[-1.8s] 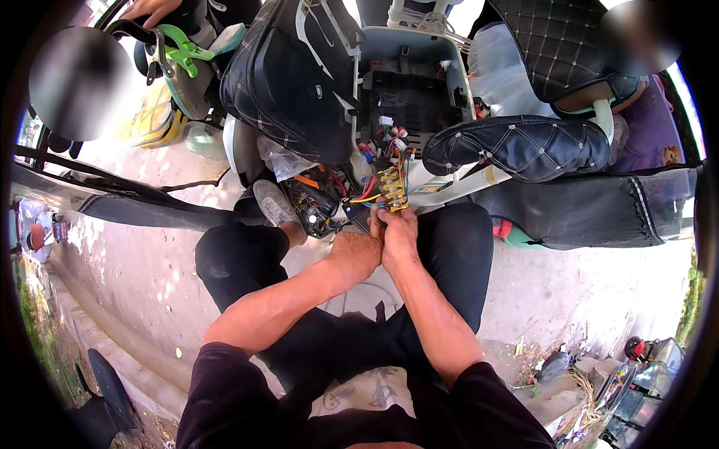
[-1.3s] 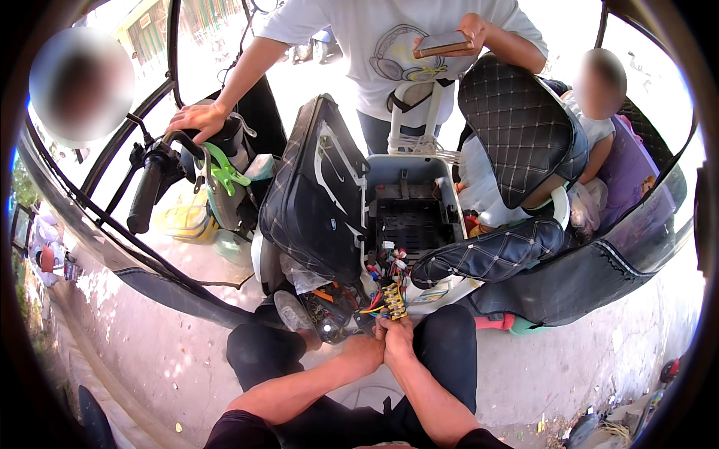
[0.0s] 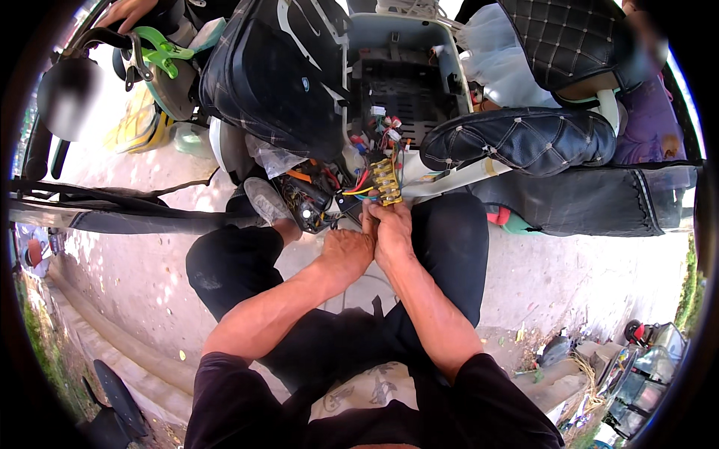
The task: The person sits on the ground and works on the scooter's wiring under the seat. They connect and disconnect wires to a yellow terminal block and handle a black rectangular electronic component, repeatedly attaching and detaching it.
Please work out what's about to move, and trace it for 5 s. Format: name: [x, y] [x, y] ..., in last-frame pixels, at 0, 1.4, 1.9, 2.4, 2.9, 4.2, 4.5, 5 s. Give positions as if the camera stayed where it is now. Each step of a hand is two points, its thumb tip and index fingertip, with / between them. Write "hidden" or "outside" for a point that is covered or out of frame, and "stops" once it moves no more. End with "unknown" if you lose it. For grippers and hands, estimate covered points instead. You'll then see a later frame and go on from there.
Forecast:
black rectangular controller box: [351, 207] [349, 207] [349, 207] [349, 204] [350, 208] [364, 223] stops
left hand: [359, 248]/[356, 235] [356, 247]/[358, 213] [357, 246]/[357, 217] [355, 243]/[357, 214] [352, 248]/[360, 206] [390, 173]/[389, 164] [384, 171]/[395, 167] [378, 161]/[382, 149]
right hand: [371, 208]/[373, 193] [371, 207]/[372, 192] [371, 207]/[372, 192] [371, 203]/[372, 186] [374, 205]/[374, 192] [376, 196]/[376, 185] stops

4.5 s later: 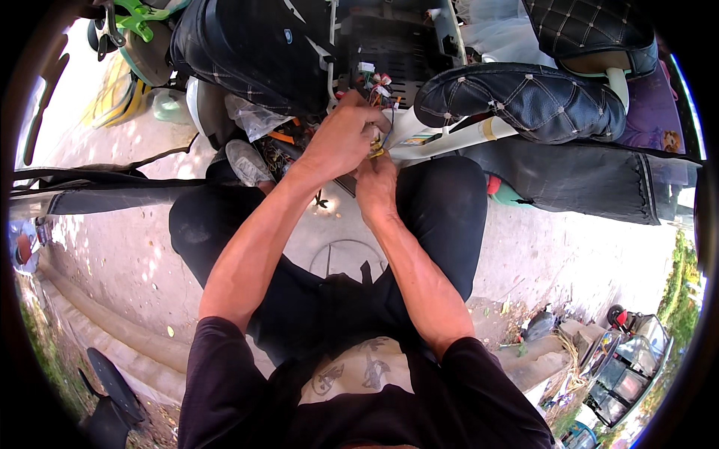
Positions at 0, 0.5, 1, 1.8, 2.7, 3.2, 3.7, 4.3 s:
left hand: [373, 130]/[384, 126] [367, 119]/[371, 107] [368, 122]/[372, 108] [381, 119]/[380, 114] [361, 109]/[364, 98] [344, 127]/[350, 107] [348, 119]/[348, 116] [333, 144]/[331, 137]
right hand: [361, 154]/[361, 146] [365, 157]/[361, 147] [366, 156]/[361, 147] [368, 160]/[364, 151] [367, 162]/[363, 154] [370, 163]/[366, 151] [375, 163]/[369, 152] [378, 160]/[378, 143]

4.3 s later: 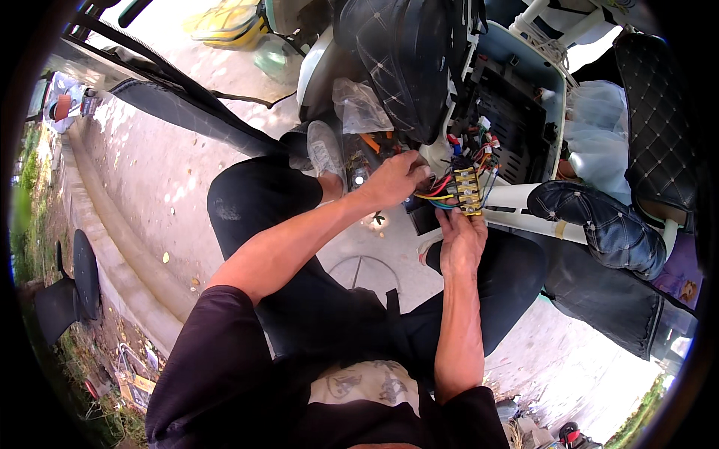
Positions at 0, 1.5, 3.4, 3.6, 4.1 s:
left hand: [425, 175]/[424, 167] [365, 122]/[381, 112] [382, 161]/[401, 154] [376, 158]/[390, 152] [370, 156]/[383, 145]

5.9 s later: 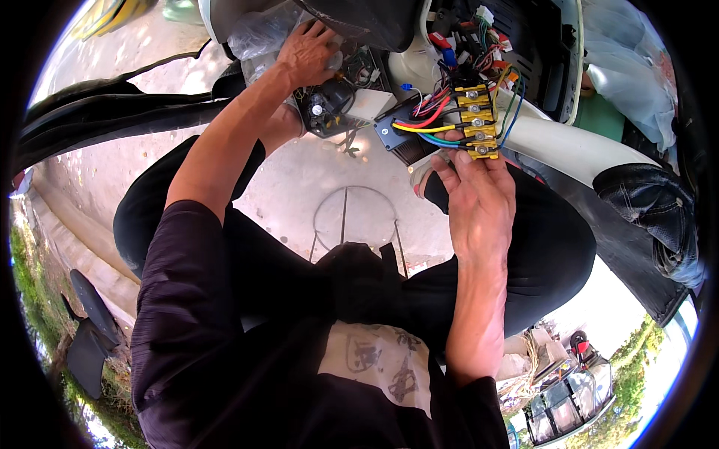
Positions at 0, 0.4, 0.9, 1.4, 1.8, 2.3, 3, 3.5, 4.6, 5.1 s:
yellow terminal block with wires: [477, 121] [478, 122] [477, 126] [473, 127] [471, 121] [469, 110] [458, 108] [457, 105] [464, 109] [462, 109]
black rectangular controller box: [404, 132] [402, 133] [404, 128] [405, 129] [409, 135] [416, 152] [417, 155] [415, 153] [426, 158] [423, 159]
L-shaped metal socket wrench: hidden hidden hidden hidden hidden hidden [421, 225] [389, 182] [415, 158] [392, 176]
crumpled clear plastic bag: [263, 36] [272, 48] stops
left hand: [329, 73]/[339, 40] [335, 45]/[350, 18] [364, 33]/[371, 13] [368, 30]/[370, 12] [362, 49]/[365, 30] [323, 80]/[331, 66] [394, 232]/[410, 224] [403, 223]/[415, 218] [417, 144]/[406, 143] [423, 122]/[413, 130]
right hand: [466, 154]/[469, 134] [470, 155]/[474, 133] [464, 158]/[472, 133] [460, 162]/[465, 137] [458, 152]/[459, 134] [448, 135]/[451, 117] [440, 133]/[438, 120] [439, 135]/[435, 124] [443, 137]/[442, 122] [441, 138]/[441, 120]

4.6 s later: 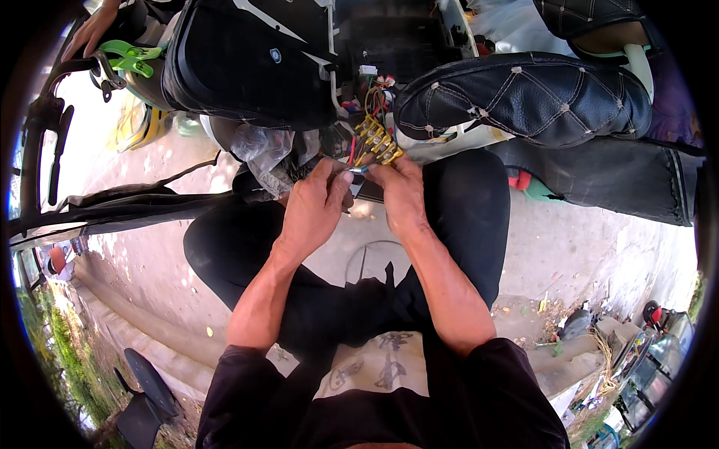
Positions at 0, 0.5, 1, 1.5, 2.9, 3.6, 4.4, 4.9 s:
L-shaped metal socket wrench: [352, 186] [336, 202] [367, 149] [371, 148] [370, 148] [369, 145] [347, 144] [390, 165]
left hand: [346, 176]/[344, 180] [339, 161]/[341, 169] [370, 151]/[358, 156] [371, 155]/[360, 154] [367, 154]/[358, 159] [373, 154]/[361, 157] [335, 139]/[338, 155] [373, 156]/[377, 173]
right hand: [373, 166]/[368, 156] [372, 167]/[368, 156] [381, 165]/[371, 150] [394, 146]/[369, 148] [396, 146]/[371, 144] [394, 145]/[371, 152] [394, 144]/[369, 148] [378, 157]/[371, 160]

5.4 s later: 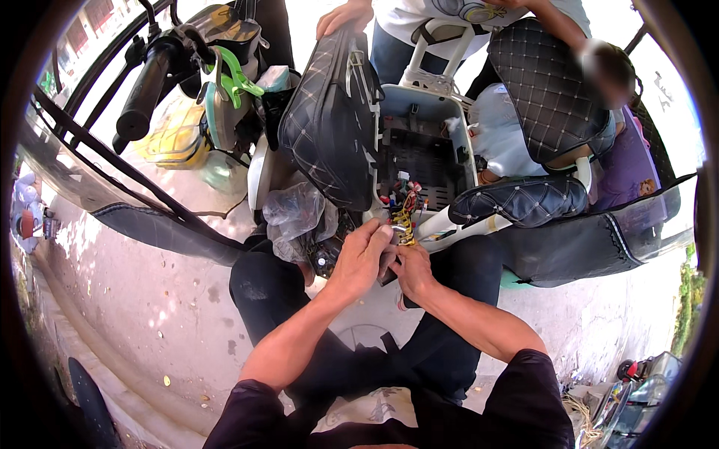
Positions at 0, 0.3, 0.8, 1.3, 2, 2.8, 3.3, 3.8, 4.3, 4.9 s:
black rectangular controller box: [388, 273] [381, 263] [388, 267] [384, 264] [378, 261] [384, 266] [387, 269] [382, 262] [385, 262] [390, 265]
L-shaped metal socket wrench: [394, 229] [372, 228] [390, 248] [411, 237] [316, 226] [396, 254] [379, 265] [348, 263] [359, 269] [372, 272]
left hand: [389, 227]/[392, 242] [371, 222]/[375, 237] [393, 213]/[397, 227] [412, 234]/[410, 241] [309, 199]/[317, 203] [400, 251]/[397, 255] [384, 240]/[386, 247] [345, 242]/[353, 243] [355, 248]/[364, 249] [370, 247]/[375, 251]

